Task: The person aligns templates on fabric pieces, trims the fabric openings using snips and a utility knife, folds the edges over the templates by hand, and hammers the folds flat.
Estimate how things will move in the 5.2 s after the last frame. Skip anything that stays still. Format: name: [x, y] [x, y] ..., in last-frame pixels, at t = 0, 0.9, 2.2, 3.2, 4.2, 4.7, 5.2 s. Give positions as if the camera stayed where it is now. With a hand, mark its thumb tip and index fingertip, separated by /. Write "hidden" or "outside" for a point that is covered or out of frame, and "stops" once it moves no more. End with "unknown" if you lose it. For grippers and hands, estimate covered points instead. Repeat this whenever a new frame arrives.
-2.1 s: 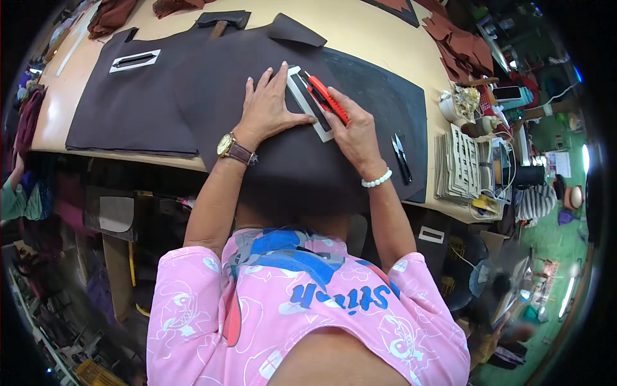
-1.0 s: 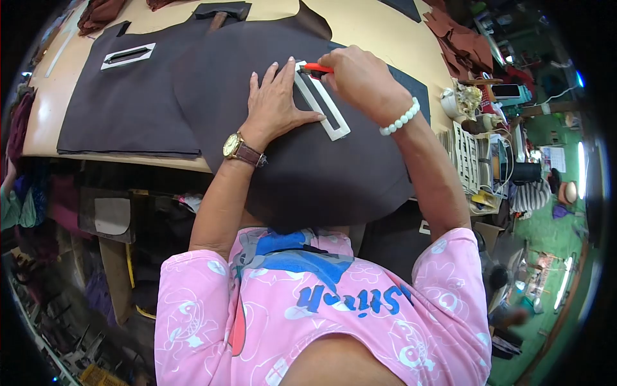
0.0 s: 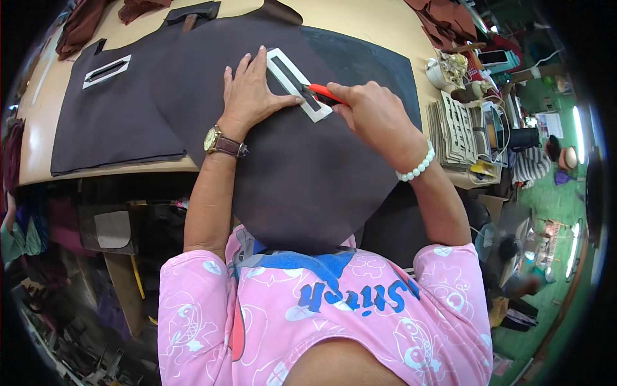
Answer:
dark brown fabric panel with white slot template: [280, 135] [288, 124] [274, 119] [292, 111] [294, 111] [307, 115] [315, 115]
red utility knife: [325, 93] [422, 91] stops
black thread snips: [397, 131] [397, 131] [329, 119] [329, 133] [330, 142] [333, 150] [339, 151]
left hand: [301, 102]/[260, 48] [226, 67]/[190, 41] [243, 64]/[241, 71] [300, 100]/[293, 92] [302, 108]/[299, 105] [313, 119]/[311, 118] [325, 121]/[321, 119]
right hand: [340, 106]/[336, 97] [420, 94]/[419, 96] [329, 96]/[315, 94] [333, 121]/[329, 125] [334, 131]/[333, 139] [344, 135]/[338, 145] [346, 139]/[344, 147]

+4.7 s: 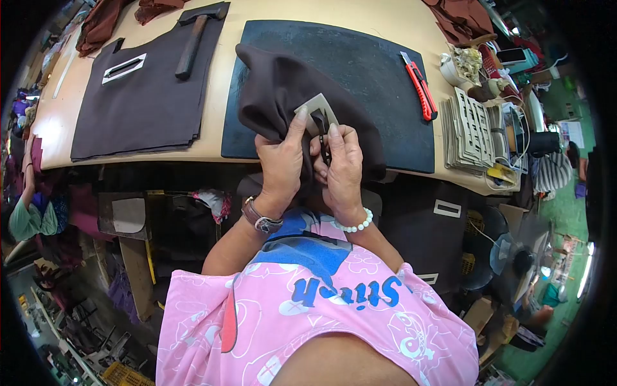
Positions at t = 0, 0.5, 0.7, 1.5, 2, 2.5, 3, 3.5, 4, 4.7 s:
dark brown fabric panel with white slot template: [299, 106] [306, 106] [309, 103] [327, 103] [314, 123] [267, 142] [236, 144] [121, 129] [301, 94] [301, 91]
black thread snips: [324, 141] [331, 142] [334, 140] [360, 141] [380, 89] [373, 149] [343, 121] [421, 88] [344, 131] [348, 129]
left hand: [301, 110]/[301, 109] [313, 112]/[311, 109] [314, 109]/[312, 103] [341, 112]/[342, 105] [321, 108]/[320, 92] [210, 106]/[164, 73] [249, 127]/[250, 110] [74, 122]/[75, 123] [315, 80]/[315, 72] [322, 96]/[321, 90]
right hand: [335, 126]/[330, 137] [337, 130]/[337, 139] [341, 129]/[340, 136] [365, 133]/[354, 116] [358, 88]/[356, 90] [353, 146]/[357, 140] [339, 125]/[335, 108] [404, 77]/[407, 74] [348, 118]/[330, 112] [354, 116]/[351, 118]

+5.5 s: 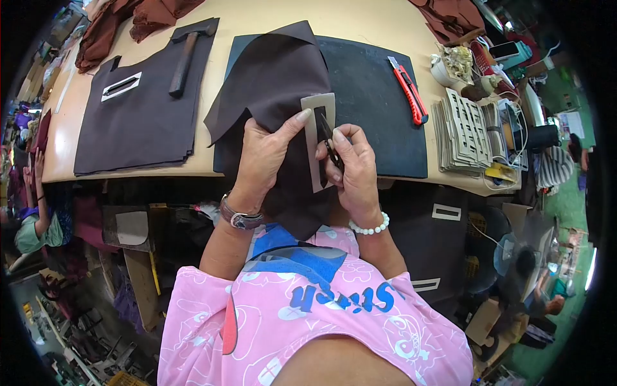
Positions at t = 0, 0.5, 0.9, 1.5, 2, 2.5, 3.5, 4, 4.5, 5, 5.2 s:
dark brown fabric panel with white slot template: [282, 106] [280, 113] [272, 112] [281, 110] [283, 108] [279, 110] [280, 112] [270, 103] [265, 128] [269, 140] [266, 122]
black thread snips: [331, 145] [331, 148] [323, 160] [330, 157] [369, 143] [398, 134] stops
left hand: [306, 113]/[304, 103] [307, 123]/[307, 116] [302, 111]/[297, 100] [317, 127]/[311, 114] [307, 111]/[303, 101] [307, 118]/[305, 108] [308, 124]/[309, 116] [288, 103]/[288, 93] [176, 124]/[157, 110] [311, 139]/[315, 134] [302, 141]/[310, 133]
right hand: [337, 131]/[335, 132] [333, 133]/[335, 132] [331, 144]/[328, 147] [342, 138]/[339, 143] [378, 132]/[381, 128] [324, 128]/[323, 114] [319, 113]/[322, 110] [308, 139]/[313, 115] [349, 145]/[343, 117] [342, 147]/[339, 124] [350, 158]/[345, 144]

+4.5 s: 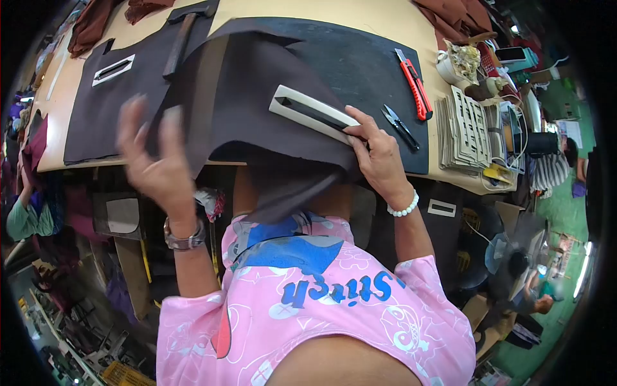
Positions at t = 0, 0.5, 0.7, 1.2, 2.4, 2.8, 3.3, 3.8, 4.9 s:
dark brown fabric panel with white slot template: [265, 116] [269, 129] [266, 109] [266, 105] [251, 115] [249, 113] [220, 106] [202, 49] [312, 102]
left hand: [169, 111]/[148, 95] [313, 130]/[317, 124] [304, 131]/[312, 122] [305, 131]/[313, 125] [256, 117]/[250, 105] [257, 127]/[250, 107] [269, 138]/[257, 113] [227, 83]/[197, 62] [322, 88]/[317, 85]
right hand: [353, 138]/[349, 109] [345, 139]/[344, 115] [353, 150]/[349, 136] [346, 138]/[352, 114] [283, 115]/[293, 78] [280, 131]/[295, 71] [203, 70]/[201, 48] unknown

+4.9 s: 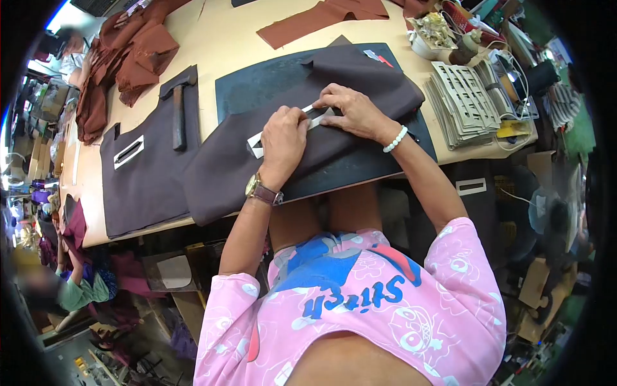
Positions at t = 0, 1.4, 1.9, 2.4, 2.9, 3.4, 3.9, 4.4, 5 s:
dark brown fabric panel with white slot template: [304, 135] [307, 135] [294, 144] [281, 147] [278, 153] [278, 142] [273, 154] [284, 153] [172, 157]
left hand: [307, 120]/[302, 118] [304, 129]/[304, 121] [271, 149]/[267, 144] [253, 162]/[248, 158] [249, 172]/[241, 165] [217, 141]/[191, 128] [248, 186]/[245, 178] [216, 150]/[205, 146] [107, 158]/[108, 153]
right hand: [323, 121]/[318, 106] [319, 110]/[318, 94] [288, 131]/[285, 104] [273, 141]/[267, 114] [260, 154]/[252, 126] [259, 89]/[257, 82] [228, 131]/[232, 122] [244, 148]/[244, 126] [236, 73]/[226, 74]

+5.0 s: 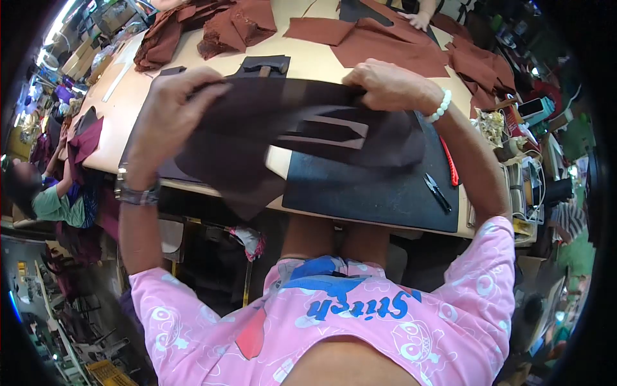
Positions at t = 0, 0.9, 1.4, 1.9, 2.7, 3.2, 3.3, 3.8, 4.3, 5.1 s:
dark brown fabric panel with white slot template: [289, 130] [252, 42] [192, 34] [194, 114] [184, 132] [193, 132] [194, 135] [191, 135] [206, 127] [206, 127]
hammer with wooden handle: [264, 70] [264, 70] [264, 70] [264, 70] [264, 70] [261, 78] [261, 80] [258, 87] [202, 116] [256, 88]
left hand: [221, 89]/[218, 85] outside/[155, 6] [129, 60]/[125, 50] [136, 142]/[128, 136] [137, 143]/[120, 136] [201, 100]/[194, 90] [202, 100]/[194, 90] [201, 99]/[194, 90] [206, 104]/[197, 92] [205, 98]/[195, 87]
right hand: [364, 95]/[351, 89] outside [302, 5]/outside [263, 136]/[257, 117] [243, 120]/[249, 97] [271, 90]/[269, 74] [274, 86]/[275, 69] [249, 94]/[268, 73] [192, 127]/[197, 97] [241, 222]/[233, 201]

